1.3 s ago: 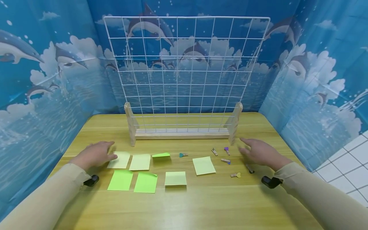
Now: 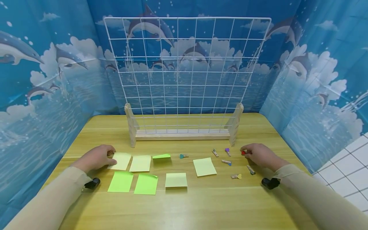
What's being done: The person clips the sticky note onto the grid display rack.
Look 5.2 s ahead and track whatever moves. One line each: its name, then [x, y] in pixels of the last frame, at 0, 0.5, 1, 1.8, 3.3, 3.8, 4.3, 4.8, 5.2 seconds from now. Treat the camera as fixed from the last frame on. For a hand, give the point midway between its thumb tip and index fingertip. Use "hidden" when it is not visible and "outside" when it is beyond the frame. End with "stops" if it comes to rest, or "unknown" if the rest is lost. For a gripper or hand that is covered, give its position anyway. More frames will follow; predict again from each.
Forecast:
pale yellow sticky note: [120, 161] [120, 163] [122, 161] [117, 148] [139, 108] [142, 101] [141, 98] stops
red heart clothespin: [244, 153] [243, 153] [243, 153] [234, 145] [197, 124] [184, 113] [169, 103] [153, 91] [144, 87]
left hand: [122, 158] [122, 157] [120, 154] [115, 140] [137, 94] [140, 86] stops
right hand: [248, 153] [247, 155] [248, 155] [237, 148] [203, 124] [192, 114] [176, 104] [160, 91] [151, 86]

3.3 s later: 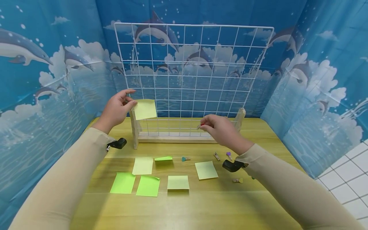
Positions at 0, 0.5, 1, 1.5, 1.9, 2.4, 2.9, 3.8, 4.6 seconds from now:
pale yellow sticky note: [145, 109] [148, 103] stops
red heart clothespin: [200, 127] [188, 116] [174, 106] [159, 93] [150, 90] stops
left hand: [143, 96] [145, 88] stops
right hand: [206, 127] [196, 117] [181, 106] [165, 94] [157, 89] [156, 86] stops

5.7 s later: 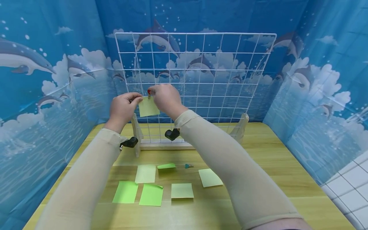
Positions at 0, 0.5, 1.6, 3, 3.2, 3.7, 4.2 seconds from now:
left hand: [149, 97] [149, 97] [148, 96] [141, 120] [143, 126] [146, 138] [148, 146]
right hand: [155, 91] [158, 93] [212, 133] [237, 146] [238, 147] [241, 149] [241, 151]

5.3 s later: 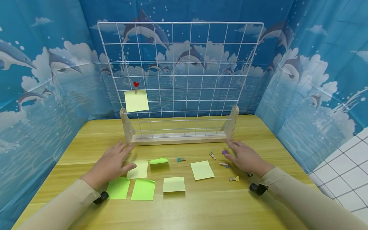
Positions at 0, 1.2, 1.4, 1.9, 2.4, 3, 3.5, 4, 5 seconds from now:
pale yellow sticky note: [137, 169] [137, 169] [137, 169] [138, 169] [136, 163] [135, 155] [142, 140] [151, 124] [160, 105]
purple heart clothespin: [225, 153] [225, 153] [225, 153] [227, 152] [226, 152] [224, 150] [222, 148] [222, 146] [217, 145]
left hand: [140, 155] [142, 165] stops
right hand: [231, 147] [229, 153] [229, 153] [231, 155] [230, 154] [227, 151] [226, 149] [225, 148] [224, 145]

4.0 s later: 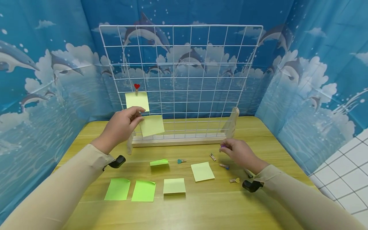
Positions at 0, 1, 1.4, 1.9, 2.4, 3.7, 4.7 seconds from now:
pale yellow sticky note: [152, 125] [160, 107] [161, 103] stops
purple heart clothespin: [222, 148] [217, 146] [216, 146] [216, 146] [211, 138] [172, 93] [164, 91]
left hand: [151, 115] [160, 99] [161, 94] stops
right hand: [225, 149] [224, 147] [222, 146] [223, 147] [217, 138] [177, 93] [170, 89]

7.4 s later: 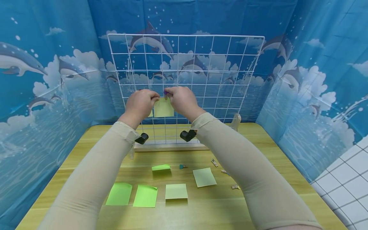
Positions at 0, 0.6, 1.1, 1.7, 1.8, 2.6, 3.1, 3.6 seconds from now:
left hand: [165, 98] [165, 98] [166, 99] [166, 101] [166, 101] [164, 108] [166, 121] [168, 132]
right hand: [170, 92] [171, 92] [171, 91] [178, 95] [180, 97] [201, 116] [209, 128] [213, 135]

